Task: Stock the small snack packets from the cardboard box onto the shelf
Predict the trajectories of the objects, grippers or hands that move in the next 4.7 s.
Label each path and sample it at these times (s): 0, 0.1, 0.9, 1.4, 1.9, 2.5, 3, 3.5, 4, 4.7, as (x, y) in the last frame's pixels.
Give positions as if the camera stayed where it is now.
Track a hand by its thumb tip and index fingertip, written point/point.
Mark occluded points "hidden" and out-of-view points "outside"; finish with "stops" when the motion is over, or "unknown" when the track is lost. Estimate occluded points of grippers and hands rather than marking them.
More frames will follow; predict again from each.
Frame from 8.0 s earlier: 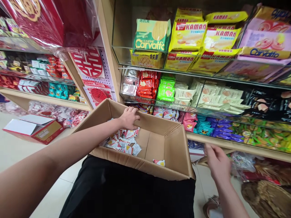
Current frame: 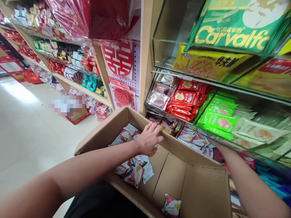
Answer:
white and pink snack packet: (148, 173) (148, 173) (147, 183) (164, 154) (166, 159) (159, 155) (164, 159) (162, 158) (163, 168) (221, 157)
left hand: (157, 151)/(163, 141) (156, 149)/(162, 141) (156, 138)/(161, 133) (164, 144)/(160, 151) (168, 142)/(165, 146) (162, 135)/(154, 143) (164, 134)/(156, 144) (167, 151)/(166, 148) (171, 164)/(169, 162) (155, 140)/(160, 136)

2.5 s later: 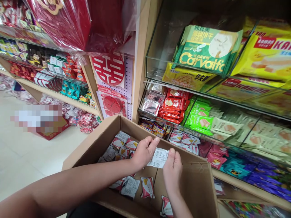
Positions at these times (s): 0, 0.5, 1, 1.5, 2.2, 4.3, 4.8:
white and pink snack packet: (159, 158) (165, 160) (164, 160) (165, 169) (207, 151) hidden hidden
left hand: (159, 139)/(152, 148) (161, 137)/(154, 148) (166, 153)/(163, 150) (171, 165)/(168, 163) (152, 145)/(156, 140) (151, 148)/(153, 144) (150, 149)/(153, 144)
right hand: (172, 150)/(167, 157) (183, 155)/(179, 161) (161, 177)/(162, 183) (176, 162)/(174, 165) (209, 154)/(213, 151) unknown

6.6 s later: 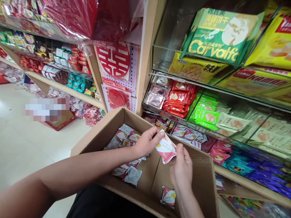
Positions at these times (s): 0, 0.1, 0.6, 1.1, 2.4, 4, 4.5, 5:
white and pink snack packet: (166, 148) (166, 148) (166, 147) (168, 149) (202, 139) hidden hidden hidden
left hand: (166, 134)/(161, 139) (165, 135)/(160, 140) (162, 132)/(158, 139) (169, 145)/(164, 144) (151, 134)/(157, 126) (151, 133)/(158, 126) stops
right hand: (178, 145)/(173, 147) (179, 145)/(173, 150) (175, 150)/(173, 156) (170, 156)/(179, 147) (205, 139)/(202, 136) (197, 133)/(195, 131) (194, 139)/(193, 133) (196, 138)/(196, 135)

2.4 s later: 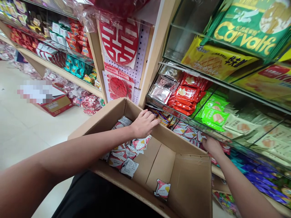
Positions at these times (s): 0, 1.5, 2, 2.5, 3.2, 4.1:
right hand: (204, 139)/(202, 135) (196, 132)/(194, 130) (192, 138)/(192, 132) (195, 136)/(195, 134) (187, 141)/(186, 141) (182, 134)/(179, 132)

